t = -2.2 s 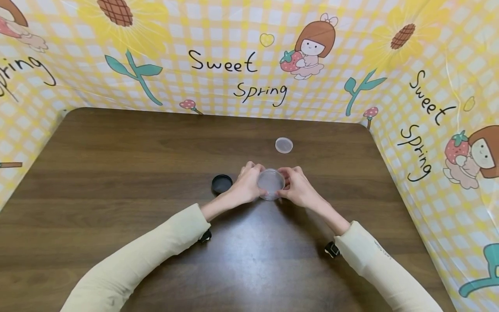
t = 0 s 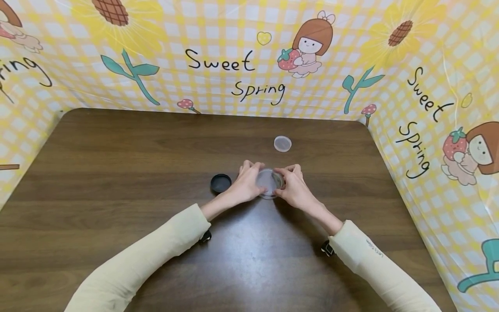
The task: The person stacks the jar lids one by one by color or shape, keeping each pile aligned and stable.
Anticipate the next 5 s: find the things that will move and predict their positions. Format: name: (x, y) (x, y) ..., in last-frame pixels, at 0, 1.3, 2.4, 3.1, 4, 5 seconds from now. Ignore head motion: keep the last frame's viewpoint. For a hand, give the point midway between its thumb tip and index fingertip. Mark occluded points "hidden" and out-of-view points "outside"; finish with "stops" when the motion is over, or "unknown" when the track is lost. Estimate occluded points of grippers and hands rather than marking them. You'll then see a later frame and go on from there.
small translucent plastic lid: (282, 143) (282, 143) (283, 143) (282, 144) (279, 148) (273, 162)
left hand: (258, 177) (268, 142) (272, 143) (271, 144) (268, 147) (262, 161)
right hand: (266, 180) (277, 143) (278, 144) (277, 145) (274, 148) (270, 163)

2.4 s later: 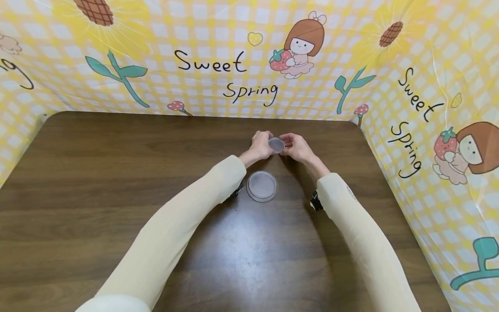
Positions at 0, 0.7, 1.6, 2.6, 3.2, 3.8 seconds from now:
small translucent plastic lid: (276, 145) (276, 146) (272, 150) (267, 164) (263, 179) (262, 182)
left hand: (266, 145) (265, 145) (261, 148) (255, 163) (251, 178) (249, 180)
right hand: (272, 145) (270, 146) (267, 150) (264, 165) (260, 179) (258, 180)

